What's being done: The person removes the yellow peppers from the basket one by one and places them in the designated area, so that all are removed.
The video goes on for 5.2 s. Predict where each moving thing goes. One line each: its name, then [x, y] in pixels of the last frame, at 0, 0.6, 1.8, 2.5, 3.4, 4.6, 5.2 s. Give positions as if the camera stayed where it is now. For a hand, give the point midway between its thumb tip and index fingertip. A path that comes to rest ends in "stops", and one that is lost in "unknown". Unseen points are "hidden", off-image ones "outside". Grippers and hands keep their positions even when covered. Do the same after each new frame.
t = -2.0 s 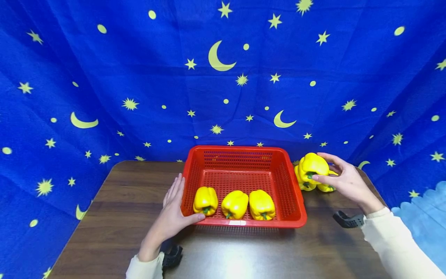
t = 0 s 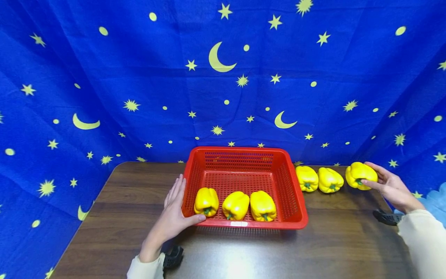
yellow bell pepper: [361, 176] [356, 180] [352, 180] stops
right hand: [361, 171] [356, 176] [356, 177] [334, 158] [274, 168] [255, 193] [256, 203]

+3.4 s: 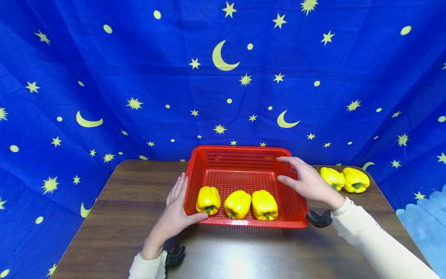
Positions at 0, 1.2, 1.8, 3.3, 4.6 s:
yellow bell pepper: [264, 205] [264, 205] [265, 206] [267, 192] [289, 190]
right hand: [277, 167] [257, 193] [258, 202] [264, 190] [287, 186]

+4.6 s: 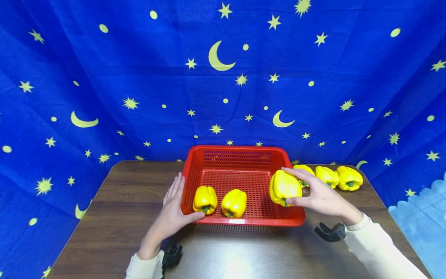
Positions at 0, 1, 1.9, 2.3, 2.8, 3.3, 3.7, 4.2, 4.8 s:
yellow bell pepper: [285, 188] [307, 190] [321, 194] [321, 198] [318, 202] [316, 206] stops
right hand: [282, 185] [304, 187] [320, 190] [322, 194] [318, 200] [314, 203] [312, 205] stops

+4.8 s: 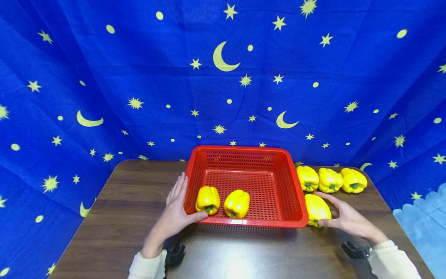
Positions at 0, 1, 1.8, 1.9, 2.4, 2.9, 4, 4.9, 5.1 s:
right hand: [314, 207] [314, 199] [291, 176] [285, 176] [262, 171] [242, 180] [234, 199] [231, 202] [230, 200]

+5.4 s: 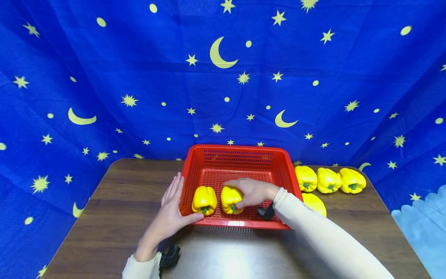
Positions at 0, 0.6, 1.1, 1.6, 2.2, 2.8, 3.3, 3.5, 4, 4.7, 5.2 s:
yellow bell pepper: [232, 199] [241, 190] [253, 187] [271, 186] [298, 187] [318, 192] [331, 195] [334, 197] [342, 201] [346, 207] [342, 209]
right hand: [228, 197] [238, 187] [250, 184] [268, 183] [295, 184] [316, 189] [328, 193] [332, 195] [341, 198] [345, 204] [341, 207]

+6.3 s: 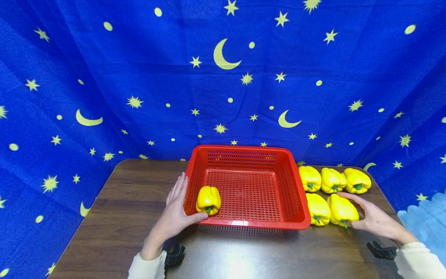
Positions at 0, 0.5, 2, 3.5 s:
right hand: [339, 210] [342, 208] [263, 176] [208, 194]

